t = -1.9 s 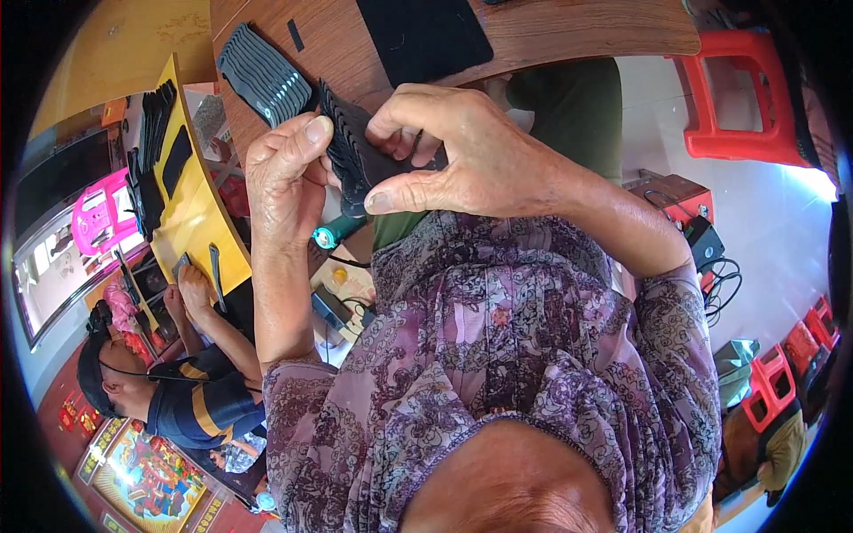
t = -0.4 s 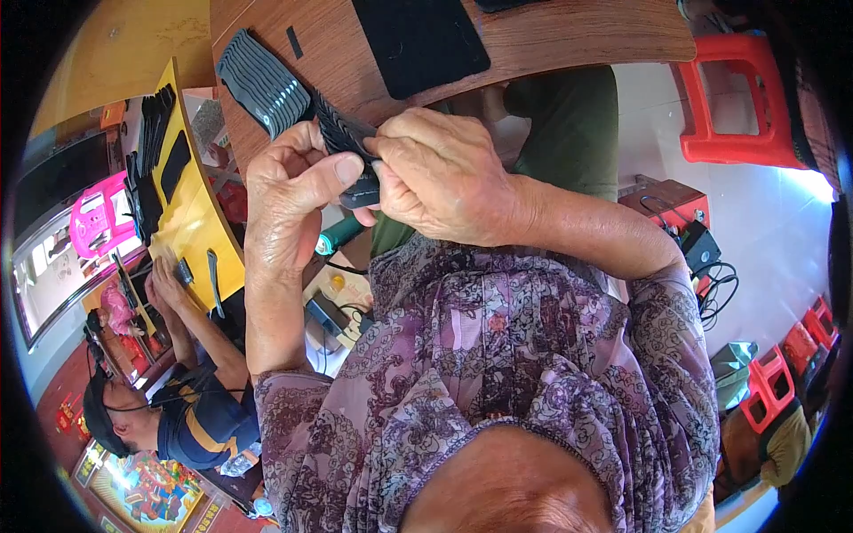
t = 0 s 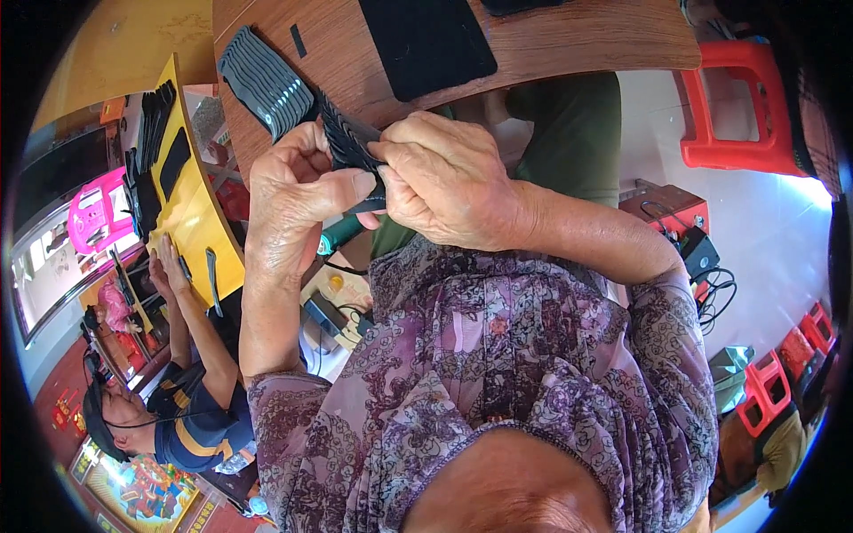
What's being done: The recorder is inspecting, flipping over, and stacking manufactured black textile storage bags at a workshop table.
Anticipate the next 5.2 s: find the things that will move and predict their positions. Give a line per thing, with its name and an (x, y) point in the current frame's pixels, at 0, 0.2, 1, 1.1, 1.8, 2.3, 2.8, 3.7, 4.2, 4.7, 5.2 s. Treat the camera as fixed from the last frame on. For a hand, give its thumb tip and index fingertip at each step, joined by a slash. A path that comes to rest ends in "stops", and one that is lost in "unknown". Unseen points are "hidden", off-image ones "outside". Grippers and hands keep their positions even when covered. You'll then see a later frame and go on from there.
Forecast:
stack of black fabric bags: (350, 152) (350, 151) (350, 154) (350, 153) (346, 174) (380, 174) (386, 189) (385, 181) (390, 190) (385, 193) (391, 198)
left hand: (368, 169)/(353, 148) (374, 175)/(358, 144) (344, 153)/(341, 152) (340, 152)/(339, 155) (329, 205)/(340, 206) (368, 203)/(380, 196) (379, 222)/(388, 205) (376, 209)/(387, 194) (385, 224)/(391, 205) (371, 190)/(375, 209) (376, 204)/(380, 224)
right hand: (395, 170)/(377, 151) (392, 177)/(377, 156) (380, 191)/(390, 170) (379, 193)/(387, 168) (374, 209)/(362, 195) (369, 216)/(414, 174) (396, 216)/(419, 187) (404, 210)/(413, 178) (404, 200)/(419, 188) (402, 213)/(419, 193) (392, 215)/(414, 194)

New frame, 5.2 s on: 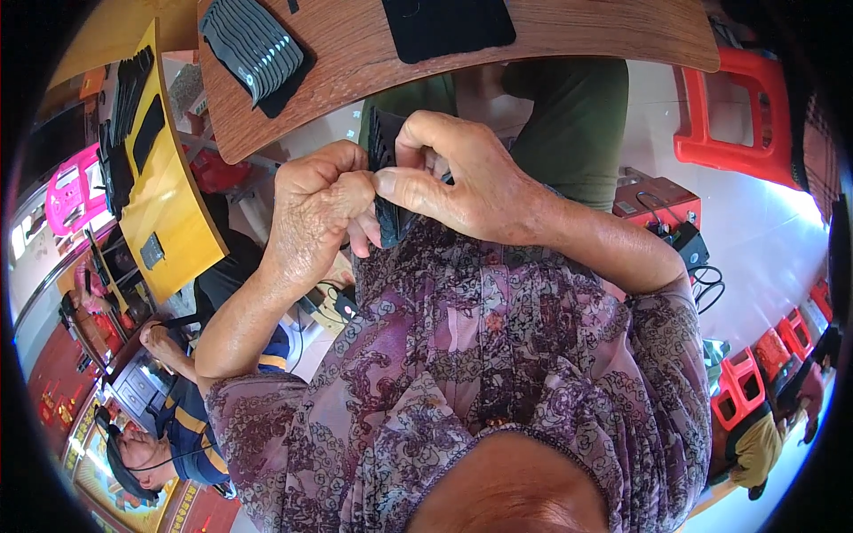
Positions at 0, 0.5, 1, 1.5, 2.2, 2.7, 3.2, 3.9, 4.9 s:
stack of black fabric bags: (385, 171) (390, 187) (383, 182) (378, 184) (370, 187) (358, 189) (357, 212) (334, 232) (339, 218)
left hand: (368, 177)/(371, 199) (380, 183)/(385, 206) (374, 182)/(371, 204) (378, 173)/(365, 194) (358, 189)/(376, 160) (353, 209)/(372, 186) (331, 219)/(328, 226) (305, 220)/(308, 228) (308, 197)/(345, 201)
right hand: (386, 190)/(411, 167) (383, 186)/(424, 176) (391, 179)/(416, 172) (394, 184)/(410, 181) (384, 196)/(406, 194) (370, 207)/(382, 203) (361, 195)/(367, 194) (335, 233)/(366, 225) (343, 200)/(377, 211)

